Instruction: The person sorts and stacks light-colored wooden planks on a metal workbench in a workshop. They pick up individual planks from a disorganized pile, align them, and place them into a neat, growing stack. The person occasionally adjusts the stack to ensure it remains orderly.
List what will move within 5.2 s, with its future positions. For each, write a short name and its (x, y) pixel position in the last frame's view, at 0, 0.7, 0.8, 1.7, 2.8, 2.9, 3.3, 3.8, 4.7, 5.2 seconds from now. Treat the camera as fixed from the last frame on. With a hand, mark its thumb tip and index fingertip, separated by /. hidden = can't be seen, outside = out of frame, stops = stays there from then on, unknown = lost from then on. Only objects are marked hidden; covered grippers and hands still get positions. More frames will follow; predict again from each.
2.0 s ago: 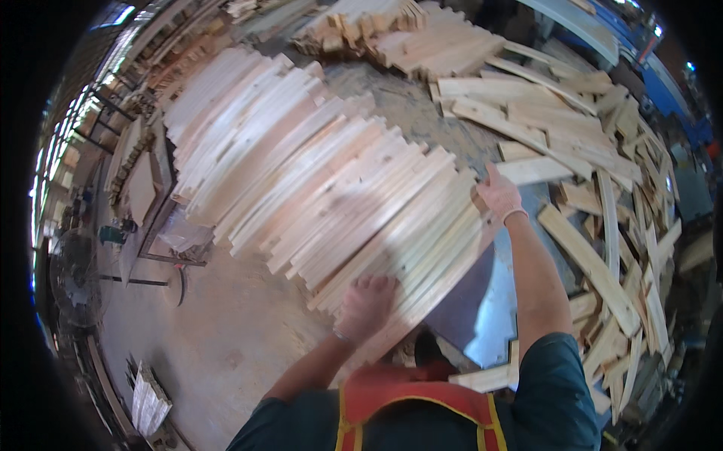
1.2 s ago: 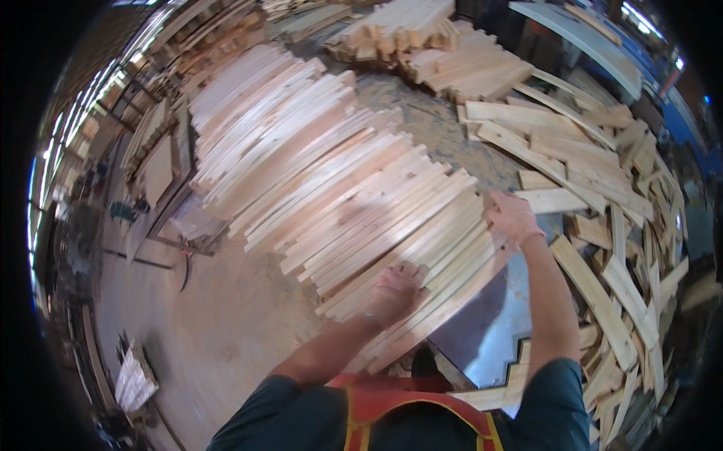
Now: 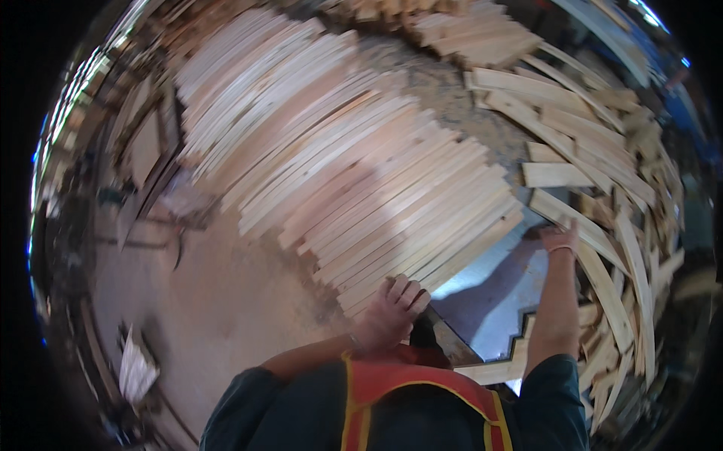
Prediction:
first bundle of pale planks: (424, 231) (424, 231) (424, 231) (454, 248) (500, 78) (487, 53) (437, 2) outside stops
pale wooden plank: (582, 229) (434, 311) (400, 315) hidden hidden hidden hidden hidden hidden hidden
pale wooden plank: hidden hidden hidden hidden hidden hidden (534, 125) (557, 179) (407, 187) hidden
left hand: (416, 314)/(428, 291) (340, 281)/(323, 255) (319, 272)/(301, 254) (392, 293)/(390, 253) (457, 84)/(437, 66) (446, 56)/(426, 42) (422, 1)/(415, 6) (402, 44)/(393, 30) (337, 219)/(329, 181) (190, 165)/(175, 166)
right hand: (573, 217)/(560, 218) (430, 314)/(449, 303) (415, 308)/(430, 301) (470, 295)/(476, 290) (534, 100)/(533, 103) (519, 61)/(519, 66) outside/(480, 2) (533, 173)/(546, 143) (413, 212)/(414, 198) (298, 159)/(306, 151)

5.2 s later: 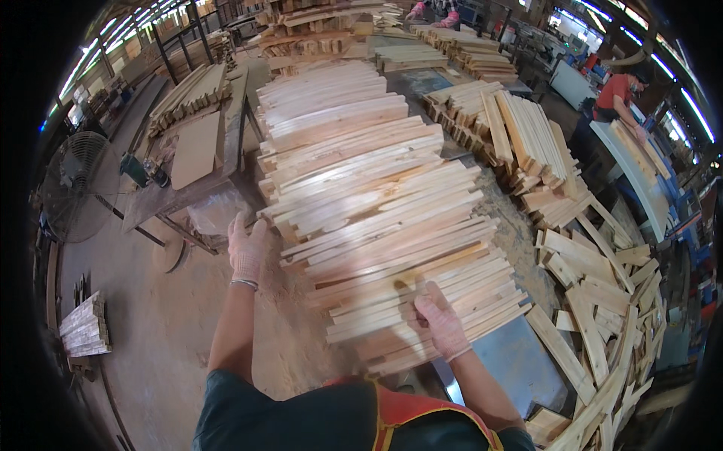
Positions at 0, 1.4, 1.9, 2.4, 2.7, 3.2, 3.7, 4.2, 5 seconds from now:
second bundle of pale planks: (373, 203) (373, 203) (373, 203) (373, 202) (383, 203) (364, 156) (318, 91) (325, 96) (325, 96)
plank bundle with orange streak: hidden hidden hidden hidden hidden hidden hidden (376, 211) (388, 254)
left hand: (268, 225)/(244, 212) (399, 317)/(399, 282) (307, 156)/(301, 147) (335, 165)/(332, 159) (355, 168)/(347, 158) (352, 112)/(350, 101) (318, 61)/(320, 57) (287, 89)/(298, 73) (298, 233)/(297, 228)
right hand: (419, 299)/(417, 284) (557, 346)/(574, 329) (420, 270)/(423, 269) (393, 243)/(401, 254) (392, 237)/(392, 249) (389, 206)/(388, 213) (324, 92)/(332, 105) (410, 206)/(437, 206) (407, 309)/(418, 318)

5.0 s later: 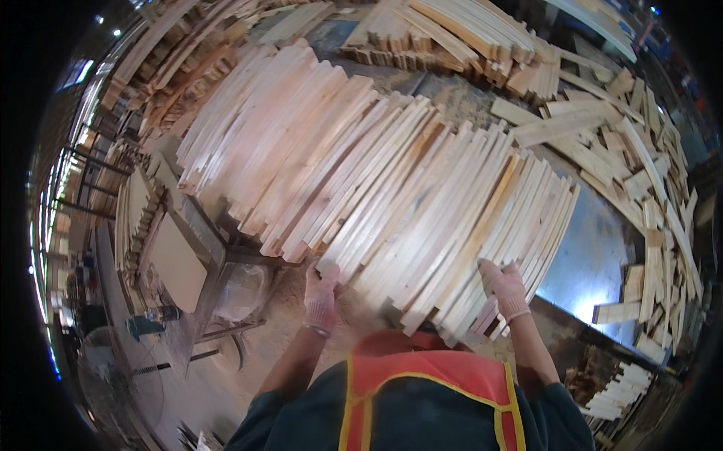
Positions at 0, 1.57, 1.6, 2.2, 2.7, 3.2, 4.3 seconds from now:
plank bundle with orange streak: (429, 225) (227, 109) (227, 111) (233, 126) (233, 125) (234, 110) (234, 110)
bundle of knotty planks: hidden hidden hidden (487, 228) (487, 228) (487, 228) (507, 248)
left hand: (334, 273)/(328, 267) (181, 109)/(193, 103) (182, 110)/(193, 107) (196, 126)/(198, 134) (193, 131)/(192, 130) (258, 226)/(258, 201) (457, 263)/(437, 247)
right hand: (484, 265)/(494, 263) (271, 89)/(279, 104) (270, 91)/(279, 104) (257, 96)/(288, 91) (247, 97)/(274, 98) (521, 234)/(538, 225) (547, 263)/(548, 263)

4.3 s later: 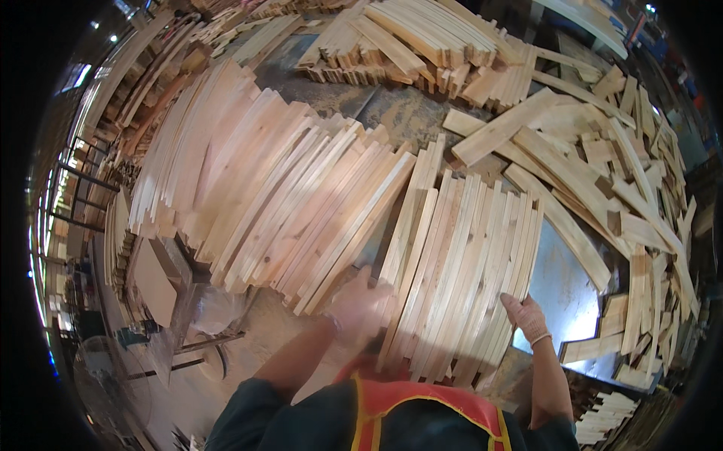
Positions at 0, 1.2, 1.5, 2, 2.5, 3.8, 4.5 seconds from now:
bundle of knotty planks: (463, 276) (419, 25) (416, 36) (388, 30) stops
broad pinkish plank: hidden hidden (468, 85) (513, 98) (518, 116) (573, 165) (511, 181)
broad pale plank: hidden hidden hidden (598, 146) (601, 188) (635, 225) (583, 214)
left hand: (393, 299)/(378, 278) outside (390, 2)/outside (381, 30)/(390, 8) (469, 160)/(462, 126) (418, 269)/(417, 230) (466, 275)/(461, 241)
right hand: (503, 298)/(510, 294) (474, 17)/(469, 28) (432, 27)/(445, 29) (467, 127)/(480, 125) (610, 224)/(621, 191) (572, 196)/(587, 183) (580, 244)/(584, 207)

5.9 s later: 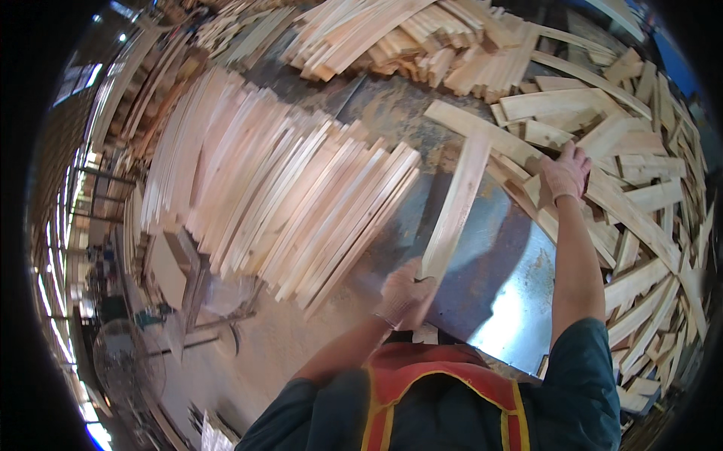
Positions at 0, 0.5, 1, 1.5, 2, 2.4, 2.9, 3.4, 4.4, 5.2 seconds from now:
smooth pale plank: (454, 220) (377, 232) hidden hidden hidden hidden hidden hidden hidden hidden
narrow pale plank: hidden (485, 239) (394, 233) hidden hidden hidden hidden hidden hidden hidden
short tan plank: hidden (474, 251) (474, 251) (474, 251) (434, 263) (399, 243) (392, 235) (392, 235) hidden hidden
yellowish plank with dark edge: hidden (580, 261) (580, 261) (551, 263) (524, 276) (443, 276) (624, 125) hidden hidden hidden
tan wooden plank: hidden hidden hidden hidden hidden hidden hidden hidden (632, 243) (474, 267)
left hand: (431, 280)/(425, 265) (351, 283)/(349, 261) (339, 294)/(331, 270) (432, 280)/(435, 244) (387, 323)/(394, 310) (359, 305)/(361, 280) (422, 317)/(424, 284) (401, 294)/(396, 270) (437, 280)/(442, 244) (424, 338)/(425, 307)
right hand: (544, 157)/(567, 139) (471, 283)/(491, 249) (375, 291)/(389, 265) (536, 264)/(573, 243) (532, 277)/(535, 254) (458, 267)/(452, 247) (643, 122)/(633, 125) (537, 229)/(549, 190) (610, 270)/(605, 234) (564, 245)/(563, 216)

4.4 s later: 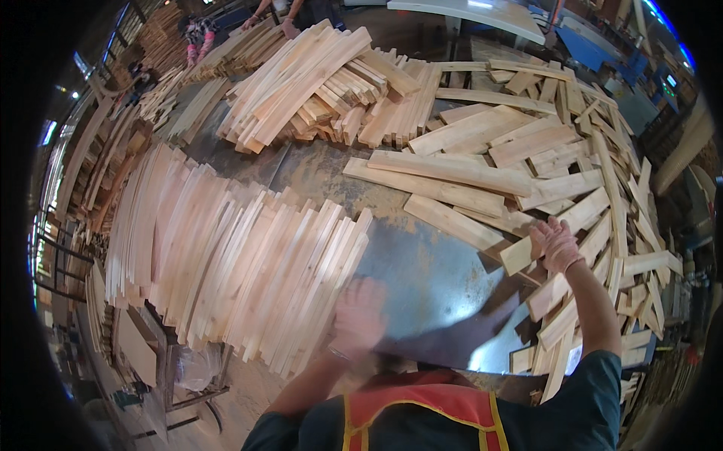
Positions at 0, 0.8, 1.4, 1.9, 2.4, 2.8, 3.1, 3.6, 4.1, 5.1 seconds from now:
tan wooden plank: (559, 229) (411, 295) hidden hidden hidden hidden hidden hidden hidden hidden
long tan plank: hidden (444, 200) (355, 302) hidden hidden hidden hidden hidden hidden hidden
small bundle of pale planks: hidden hidden (330, 306) (360, 298) (363, 221) (351, 292) (332, 299) stops
pair of long pale planks: hidden hidden hidden hidden hidden (554, 241) (554, 241) (554, 241) (507, 165) (367, 280)
left hand: (382, 315)/(377, 283) (384, 368)/(377, 342) (256, 355)/(252, 354) (312, 322)/(308, 318) (354, 256)/(309, 223) (312, 298)/(295, 256) (288, 317)/(293, 297) (352, 323)/(328, 292) (347, 327)/(330, 299) (401, 343)/(385, 306)
right hand: (545, 259)/(531, 231) (489, 253)/(483, 229) (349, 333)/(355, 321) (384, 288)/(395, 272) (398, 242)/(409, 214) (370, 292)/(378, 261) (369, 321)/(375, 299) (398, 267)/(399, 240) (537, 181)/(531, 158) (420, 286)/(413, 272)

